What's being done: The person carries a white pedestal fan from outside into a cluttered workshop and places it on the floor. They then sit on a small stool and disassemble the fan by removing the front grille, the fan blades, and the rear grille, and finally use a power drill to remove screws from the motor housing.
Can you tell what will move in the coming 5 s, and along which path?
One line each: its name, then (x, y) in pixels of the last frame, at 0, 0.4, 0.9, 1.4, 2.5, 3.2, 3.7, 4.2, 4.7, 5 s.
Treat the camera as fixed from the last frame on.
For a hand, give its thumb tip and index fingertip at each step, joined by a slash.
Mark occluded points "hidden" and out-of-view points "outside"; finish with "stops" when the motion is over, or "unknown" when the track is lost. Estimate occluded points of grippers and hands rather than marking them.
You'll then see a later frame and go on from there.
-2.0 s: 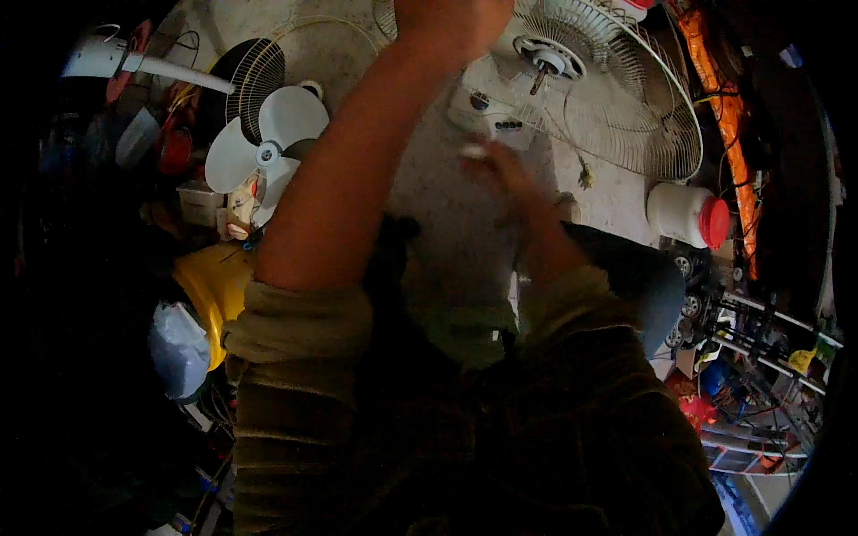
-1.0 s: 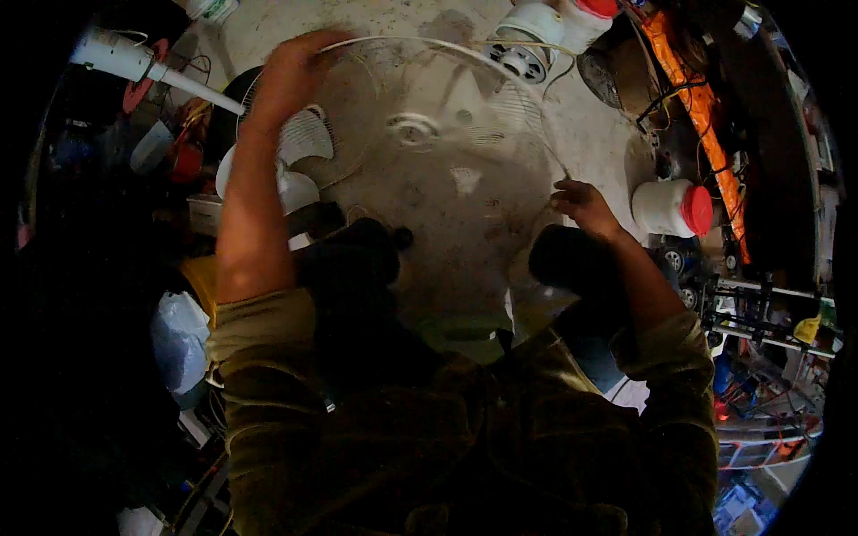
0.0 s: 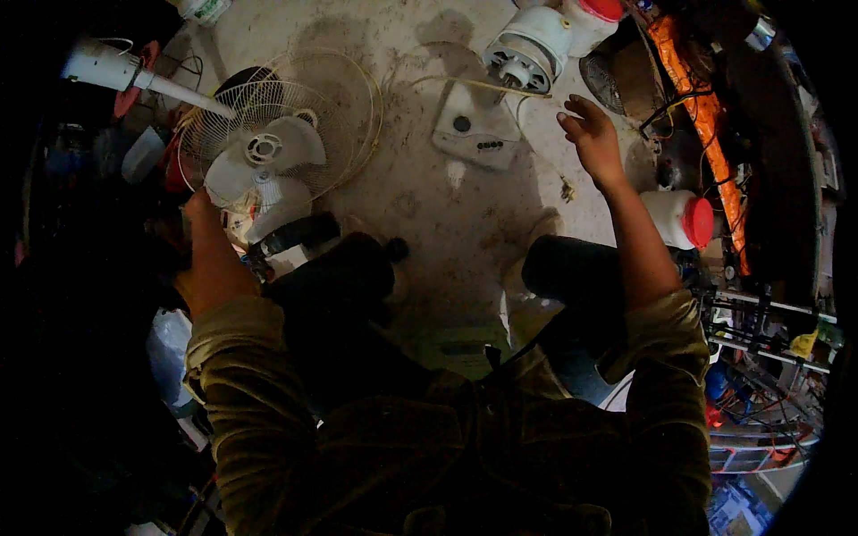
white wire rear fan grille: (257, 145) (292, 140) stops
white fan body with motor and base: (517, 68) (517, 68) (527, 61) (528, 69) (520, 100) (516, 101) (503, 106) (509, 165) (523, 264) (485, 198)
left hand: (211, 201)/(204, 191) (345, 70)/(339, 54) (517, 56)/(498, 52) (518, 52)/(494, 47) (499, 68)/(488, 67) (494, 93)/(484, 87) (491, 77)/(485, 89) (481, 155)/(476, 169) (485, 283)/(479, 289) (447, 203)/(444, 216)
right hand: (562, 113)/(569, 98) (568, 81)/(569, 81) (564, 67)/(557, 78) (565, 57)/(555, 68) (561, 90)/(552, 91) (551, 100)/(549, 93) (538, 92)/(543, 100) (548, 168)/(544, 172) (549, 290)/(545, 291) (502, 198)/(507, 214)

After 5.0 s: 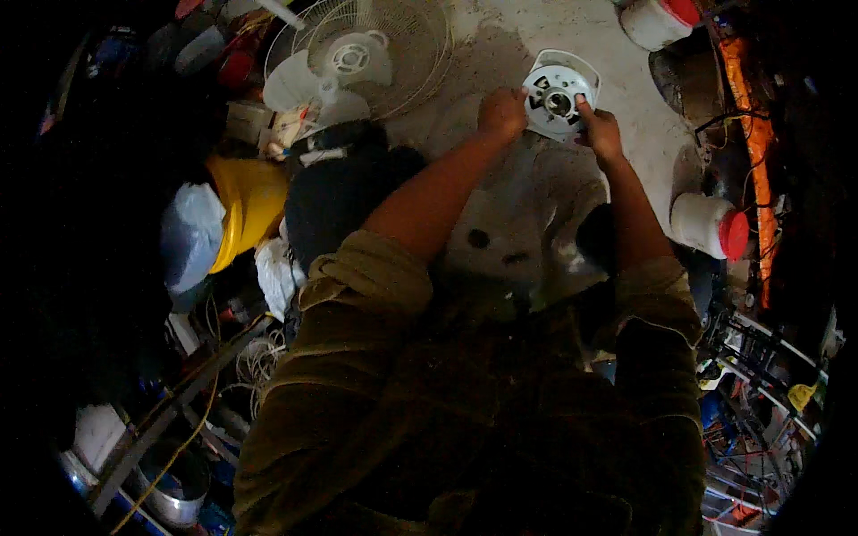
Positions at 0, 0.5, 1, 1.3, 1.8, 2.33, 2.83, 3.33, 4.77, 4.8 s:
white fan body with motor and base: (554, 114) (551, 63) (585, 138) (624, 136) (671, 120) (643, 66) (651, 61) (680, 55) (579, 138) (584, 140)
yellow plastic stool: hidden hidden hidden (648, 368) (648, 368) (697, 313) (735, 258) (697, 107) (554, 87) (554, 87)
left hand: (524, 92)/(517, 109) (530, 34)/(528, 48) (573, 112)/(569, 122) (635, 164)/(627, 150) (607, 154)/(599, 149) (625, 106)/(606, 90) (625, 103)/(610, 90) (641, 106)/(628, 74) (535, 187)/(529, 162) (530, 188)/(526, 164)
right hand: (579, 97)/(577, 120) (571, 41)/(574, 62) (618, 143)/(619, 153) (644, 183)/(641, 172) (735, 312)/(741, 305) (667, 300)/(663, 299) (756, 280)/(759, 274) (742, 119)/(727, 113) (625, 133)/(617, 128) (626, 138)/(618, 132)

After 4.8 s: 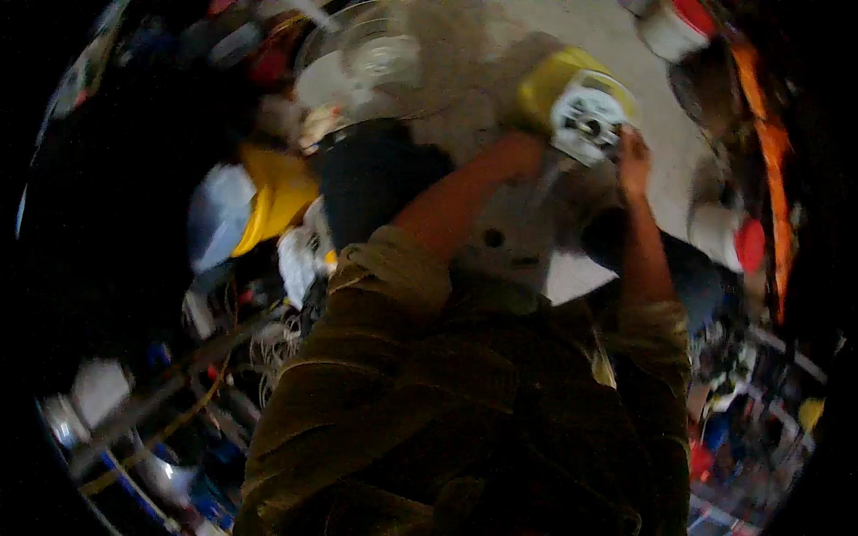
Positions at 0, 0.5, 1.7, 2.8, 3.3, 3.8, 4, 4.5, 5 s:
dark green cordless drill: hidden (369, 134) (529, 137) (551, 282) (567, 266) (570, 263) (571, 265) (584, 246) (588, 247)
left hand: (534, 181)/(531, 159) (330, 147)/(324, 134) (411, 333)/(574, 328) (579, 203)/(583, 203) (587, 186)/(590, 187) (590, 178)/(592, 180) (588, 184)/(590, 185) (565, 172)/(559, 157) (574, 160)/(556, 150)
right hand: (623, 129)/(618, 125) (629, 137)/(632, 131) (570, 346)/(634, 278) (558, 357)/(584, 323) (568, 332)/(595, 299) (574, 325)/(596, 291) (572, 328)/(594, 295) (606, 315)/(619, 293) (607, 285)/(620, 251)

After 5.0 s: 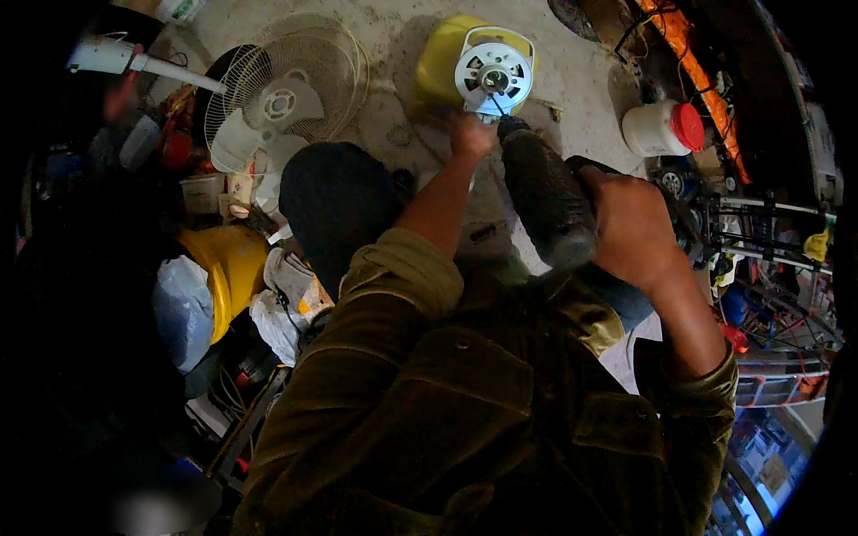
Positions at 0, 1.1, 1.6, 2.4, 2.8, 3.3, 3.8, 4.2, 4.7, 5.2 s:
dark green cordless drill: (547, 196) (556, 214) (582, 235) (624, 227) (612, 210) (607, 194) (605, 187) (610, 195) (630, 219) (650, 241)
left hand: (499, 120)/(478, 118) (496, 127)/(480, 108) (493, 146)/(473, 127) (507, 109)/(462, 77) (499, 107)/(469, 80) (500, 108)/(474, 80) (495, 105)/(470, 78) (496, 106)/(471, 80) (498, 107)/(468, 80) (507, 118)/(514, 130)
right hand: (585, 219)/(583, 181) (578, 245)/(587, 215) (590, 273)/(601, 237) (627, 264)/(634, 234) (619, 244)/(621, 212) (621, 230)/(629, 206) (617, 224)/(624, 197) (621, 225)/(621, 201) (636, 259)/(640, 229) (640, 301)/(661, 265)

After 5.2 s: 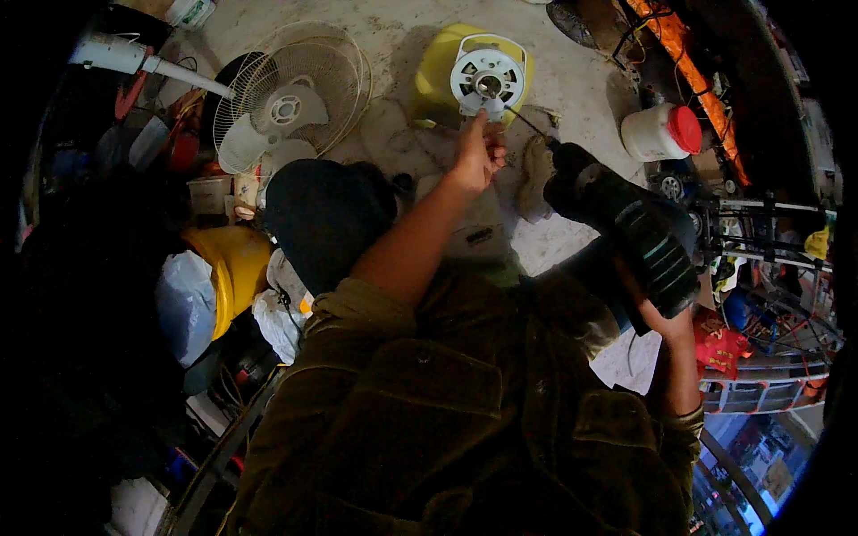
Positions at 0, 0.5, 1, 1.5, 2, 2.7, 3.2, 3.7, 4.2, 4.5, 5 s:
dark green cordless drill: (627, 225) (634, 197) (575, 148) (557, 143) (529, 139) (536, 149) (572, 170) (496, 178) (488, 173) (487, 173) (474, 177)
left hand: (489, 116)/(496, 128) (453, 110)/(456, 106) (475, 100)/(425, 68) (470, 106)/(431, 75) (466, 103)/(424, 76) (466, 105)/(425, 78) (469, 111)/(429, 82) (457, 109)/(425, 84) stops
right hand: (620, 284)/(640, 248) (618, 255)/(623, 238) (581, 195)/(583, 176) (562, 185)/(569, 165) (549, 175)/(555, 143) (545, 185)/(551, 156) (577, 221)/(575, 191) (510, 214)/(518, 187) (504, 206)/(510, 180) (503, 205)/(511, 176) (498, 205)/(507, 172)

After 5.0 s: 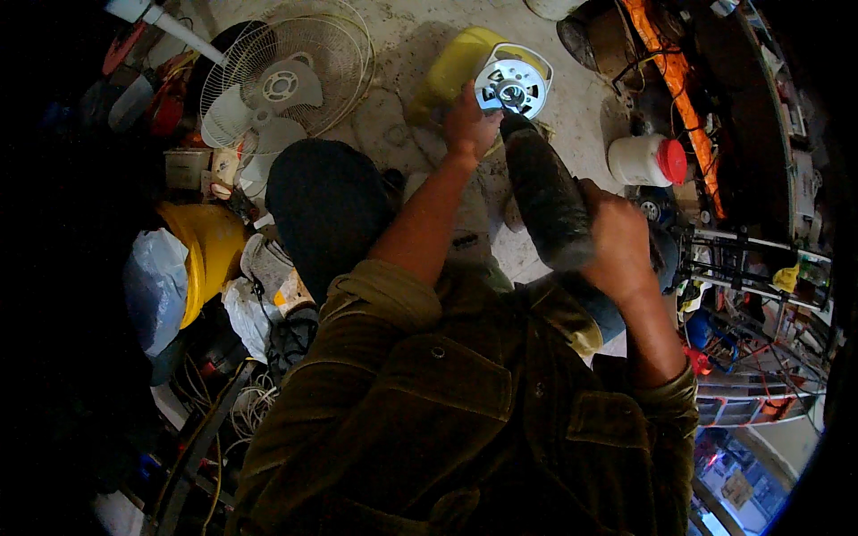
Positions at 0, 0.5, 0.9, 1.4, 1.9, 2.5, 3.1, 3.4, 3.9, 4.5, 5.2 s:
dark green cordless drill: (548, 194) (550, 195) (558, 197) (666, 230) (715, 289) (633, 274) (631, 286) hidden hidden hidden hidden
left hand: (500, 114)/(473, 81) (501, 113)/(471, 80) (503, 112)/(474, 82) (514, 115)/(487, 80) (530, 128)/(503, 91) (551, 127)/(530, 109) (567, 107)/(538, 98) (543, 105)/(517, 102) (528, 91)/(504, 95) (526, 95)/(501, 93) (512, 86)/(493, 91)
right hand: (570, 226)/(581, 197) (566, 226)/(578, 199) (568, 231)/(586, 202) (652, 283)/(657, 254) (730, 307)/(726, 284) (640, 273)/(628, 266) (655, 288)/(647, 290) (685, 164)/(680, 149) (565, 100)/(575, 108) (573, 94)/(584, 93) (568, 79)/(567, 85)

